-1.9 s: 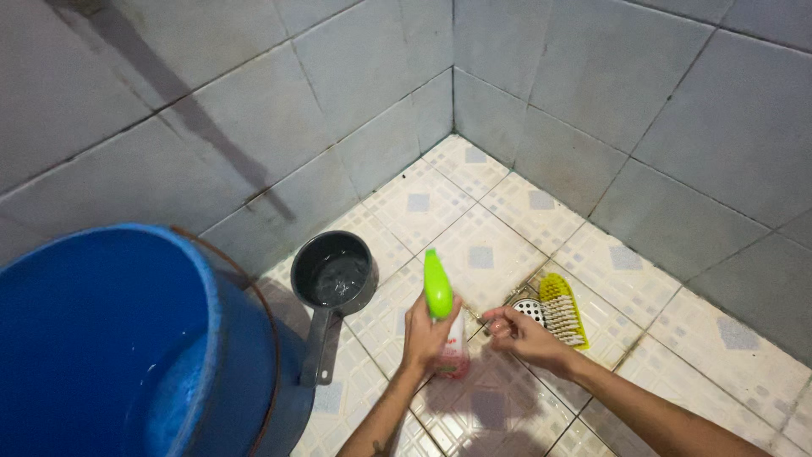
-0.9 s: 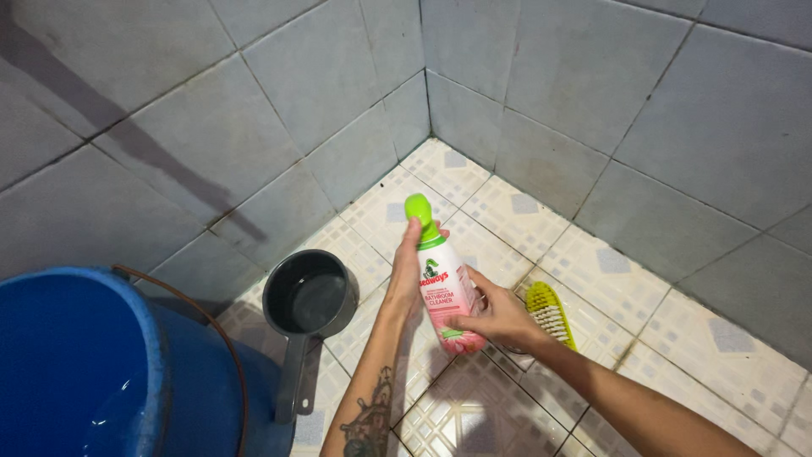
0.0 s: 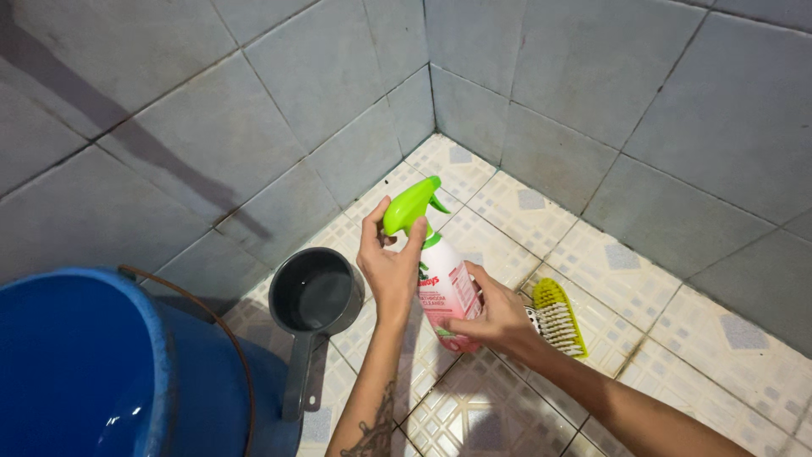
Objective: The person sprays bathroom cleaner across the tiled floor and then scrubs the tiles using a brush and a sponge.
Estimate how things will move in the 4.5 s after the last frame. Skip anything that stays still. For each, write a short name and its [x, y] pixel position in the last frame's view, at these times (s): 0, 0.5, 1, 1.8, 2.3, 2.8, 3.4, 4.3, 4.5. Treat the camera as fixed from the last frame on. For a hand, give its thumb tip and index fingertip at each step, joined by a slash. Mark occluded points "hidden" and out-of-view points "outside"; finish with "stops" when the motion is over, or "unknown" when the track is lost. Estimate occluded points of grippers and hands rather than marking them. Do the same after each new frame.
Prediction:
pink and white spray bottle with green trigger: [439, 273] [448, 288] [442, 277] [443, 245] [438, 246] [437, 266] [452, 299] [528, 286] [573, 288]
left hand: [422, 223]/[387, 200] [433, 235]/[391, 189] [456, 227]/[437, 214] [440, 197]/[435, 189] [433, 198]/[424, 194] [433, 221]/[416, 210] [481, 324]/[415, 246] [421, 419]/[380, 357] [425, 414]/[388, 353]
right hand: [447, 325]/[461, 266] [470, 343]/[446, 292] [444, 298]/[439, 282] [444, 252]/[437, 252] [441, 249]/[434, 255] [437, 271]/[429, 271] [431, 285]/[435, 267] [511, 243]/[509, 225] [561, 244]/[563, 238]

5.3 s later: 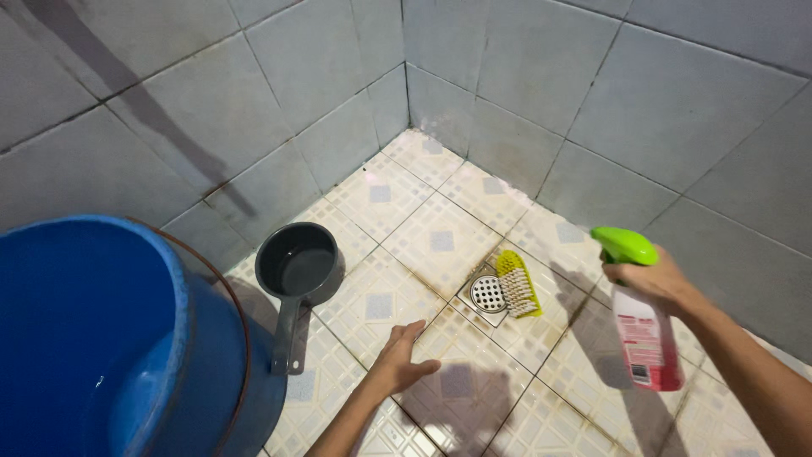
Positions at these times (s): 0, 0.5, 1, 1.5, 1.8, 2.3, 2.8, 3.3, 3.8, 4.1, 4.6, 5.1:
pink and white spray bottle with green trigger: [641, 315] [550, 300] [460, 282] [468, 298] [525, 327] [569, 370] [589, 390] [631, 413] [617, 353] [656, 326] [685, 346] [675, 359]
left hand: [438, 367]/[420, 323] [435, 366]/[418, 323] [369, 278]/[348, 244] [375, 253]/[350, 227] [383, 256]/[361, 230] [401, 265]/[376, 237] [399, 267]/[375, 240] [429, 269]/[408, 241] [423, 299]/[418, 281] [425, 303]/[416, 283] [430, 295]/[424, 276] [533, 313]/[532, 310]
right hand: [610, 275]/[609, 262] [515, 264]/[515, 250] [424, 250]/[424, 239] [429, 269]/[426, 252] [484, 289]/[487, 274] [528, 336]/[523, 321] [551, 365]/[528, 331] [592, 381]/[571, 336] [599, 322]/[599, 297] [638, 303]/[640, 270] [665, 303]/[657, 285] [652, 324]/[639, 281]

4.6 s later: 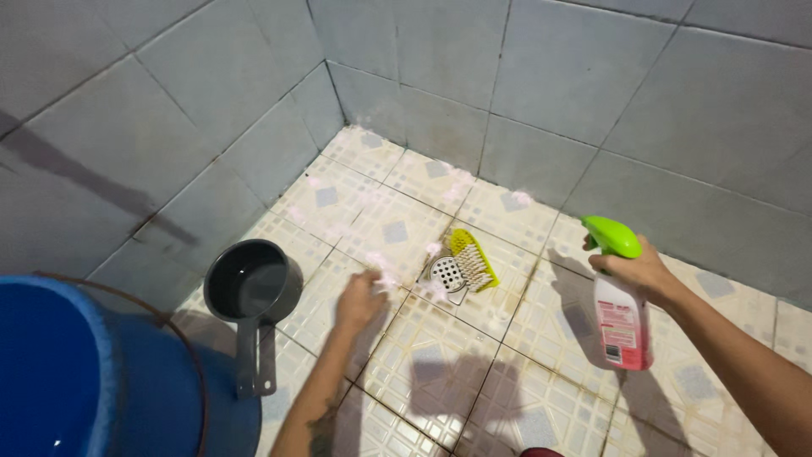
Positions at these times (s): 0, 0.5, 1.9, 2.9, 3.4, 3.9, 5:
pink and white spray bottle with green trigger: [618, 298] [607, 314] [624, 396] [712, 452] outside outside outside
yellow-green scrub brush: [472, 261] [458, 270] [353, 378] stops
left hand: [384, 295]/[376, 278] [490, 291]/[489, 288] [406, 364]/[404, 346] [424, 352]/[424, 340] [391, 372]/[380, 362] [355, 396]/[350, 379] [475, 365]/[466, 345]
right hand: [595, 262]/[587, 246] [583, 286]/[568, 247] [596, 347]/[587, 321] [678, 406]/[657, 369] outside/[629, 442] outside/[570, 440] outside/[718, 425]

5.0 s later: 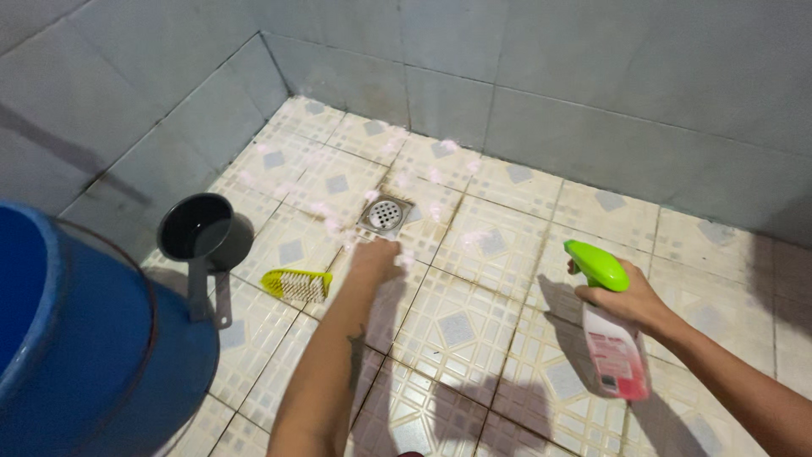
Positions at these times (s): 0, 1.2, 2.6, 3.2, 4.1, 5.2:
pink and white spray bottle with green trigger: [609, 325] [606, 304] [656, 355] [657, 399] [621, 394] [741, 398]
left hand: [402, 268]/[395, 254] [447, 278]/[446, 259] [474, 270]/[471, 248] [449, 268]/[444, 249] [421, 274]/[416, 254] [547, 281]/[559, 244]
right hand: [579, 293]/[572, 270] [575, 277]/[569, 261] [625, 312]/[621, 293] [621, 361]/[609, 338] [578, 366]/[566, 342] [719, 348]/[721, 341]

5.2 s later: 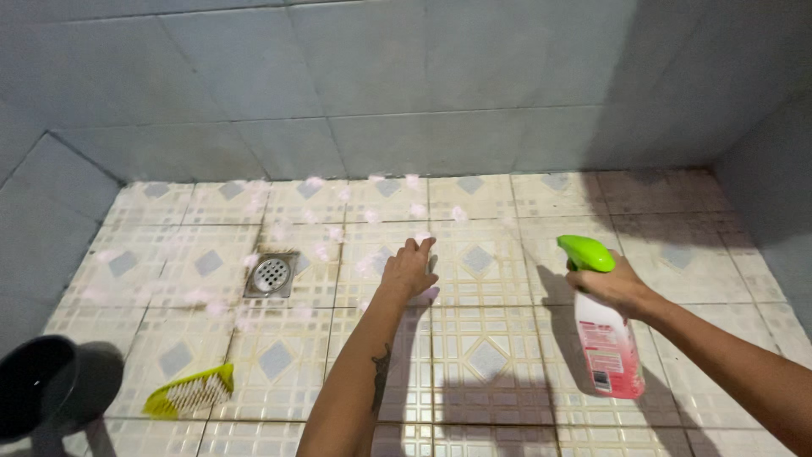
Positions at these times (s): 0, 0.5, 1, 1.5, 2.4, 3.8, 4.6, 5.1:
pink and white spray bottle with green trigger: [600, 321] [610, 294] [578, 281] [592, 349] [628, 414] [646, 354] [694, 341] [696, 364]
left hand: [432, 279]/[431, 242] [445, 277]/[444, 237] [424, 283]/[421, 246] [406, 285]/[403, 251] [405, 284]/[405, 252] [416, 283]/[419, 253] [431, 282]/[433, 251] [496, 285]/[500, 249]
right hand: [572, 286]/[574, 279] [588, 255]/[590, 253] [550, 247]/[550, 239] [552, 318]/[549, 303] [585, 388]/[557, 349] [614, 309]/[618, 295] [673, 293]/[679, 278] [676, 318]/[675, 297]

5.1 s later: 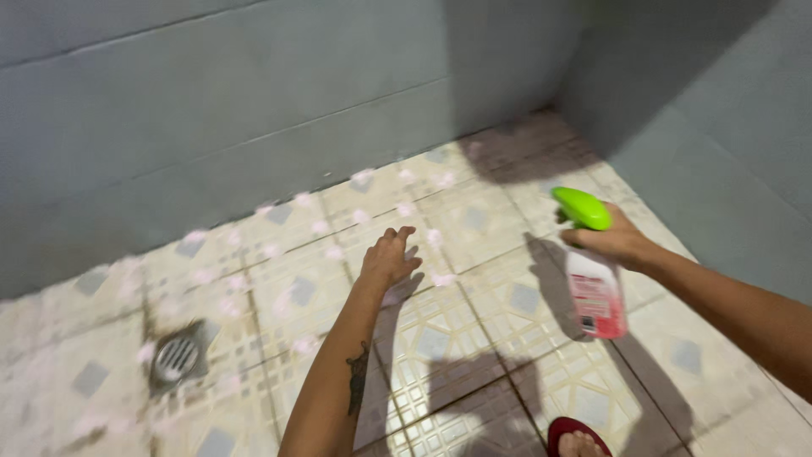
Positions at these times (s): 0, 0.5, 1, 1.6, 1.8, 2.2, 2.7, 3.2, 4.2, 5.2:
pink and white spray bottle with green trigger: [591, 268] [619, 311] [653, 350] [630, 358] [612, 336] [610, 304] [620, 260] [639, 244] [660, 282] [703, 322]
left hand: [417, 266]/[409, 231] [467, 263]/[462, 228] [467, 267]/[461, 233] [425, 269]/[417, 236] [417, 268]/[409, 236] [427, 263]/[418, 231] [447, 266]/[444, 232] [447, 268]/[444, 234] [445, 266]/[445, 234] [453, 264]/[451, 232]
right hand: [565, 237]/[559, 220] [587, 272]/[589, 264] [620, 317]/[612, 295] [583, 329]/[567, 295] [573, 311]/[559, 279] [581, 275]/[582, 252] [599, 227]/[600, 219] [621, 207]/[626, 196] [642, 245]/[643, 230] [686, 275]/[693, 270]

